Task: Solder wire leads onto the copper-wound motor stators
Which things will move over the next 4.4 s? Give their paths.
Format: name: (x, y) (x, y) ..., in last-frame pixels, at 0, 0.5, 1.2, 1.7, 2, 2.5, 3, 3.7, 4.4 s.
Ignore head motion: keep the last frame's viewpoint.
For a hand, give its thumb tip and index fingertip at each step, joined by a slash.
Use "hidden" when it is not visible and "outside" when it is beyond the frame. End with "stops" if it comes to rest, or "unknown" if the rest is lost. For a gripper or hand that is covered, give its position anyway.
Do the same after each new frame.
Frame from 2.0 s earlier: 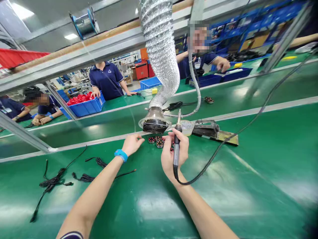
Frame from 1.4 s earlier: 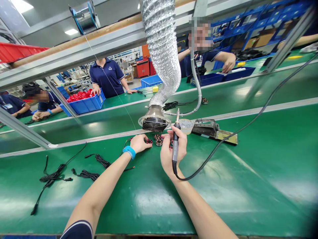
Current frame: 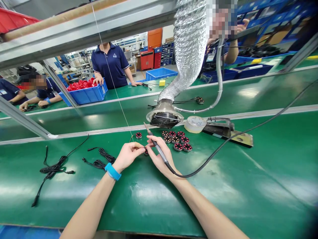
soldering iron with grey handle: (158, 147) (157, 148) (153, 153) (157, 148) (157, 148) (172, 143) (169, 146) stops
left hand: (146, 149)/(145, 150) (146, 150)/(144, 150) (145, 153)/(143, 156) (145, 150)/(143, 154) (145, 149)/(142, 152) stops
right hand: (149, 146)/(147, 137) (148, 148)/(147, 139) (146, 150)/(142, 141) (148, 148)/(145, 138) (148, 148)/(144, 139) (160, 137)/(156, 138) (157, 142)/(153, 146) stops

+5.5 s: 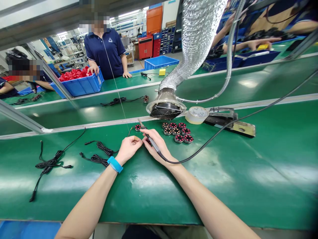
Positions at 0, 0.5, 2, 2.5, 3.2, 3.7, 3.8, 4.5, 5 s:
soldering iron with grey handle: (152, 142) (151, 144) (171, 139) (174, 139) (162, 143) (151, 145) (151, 146) (150, 147) (153, 143)
right hand: (146, 139)/(140, 131) (146, 141)/(139, 133) (159, 136)/(154, 141) (162, 134)/(157, 140) (151, 136)/(148, 131) (146, 142)/(139, 134) (146, 142)/(139, 134) (146, 145)/(138, 137) (150, 147)/(142, 133)

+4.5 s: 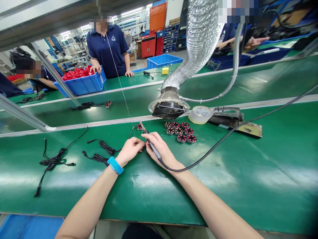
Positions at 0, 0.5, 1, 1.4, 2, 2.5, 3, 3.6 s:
soldering iron with grey handle: (153, 146) (156, 142) (158, 141) (170, 137) (174, 143) (174, 142) (177, 140) (176, 140)
right hand: (148, 144)/(141, 136) (152, 146)/(144, 132) (150, 143)/(148, 132) (159, 131)/(157, 130) (161, 136)/(156, 144) (161, 135)/(157, 144) (166, 133)/(159, 141) (165, 132)/(159, 139)

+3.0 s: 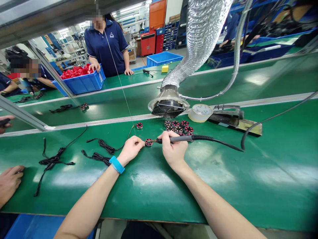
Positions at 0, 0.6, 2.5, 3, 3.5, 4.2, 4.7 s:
soldering iron with grey handle: (176, 139) (175, 138) hidden (155, 140) stops
bundled black cable with wire leads: (100, 157) (100, 157) (107, 165) (99, 159) stops

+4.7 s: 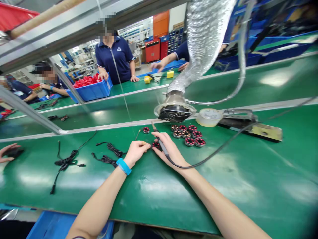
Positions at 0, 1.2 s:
soldering iron with grey handle: (162, 145) (167, 153)
bundled black cable with wire leads: (108, 160) (116, 167)

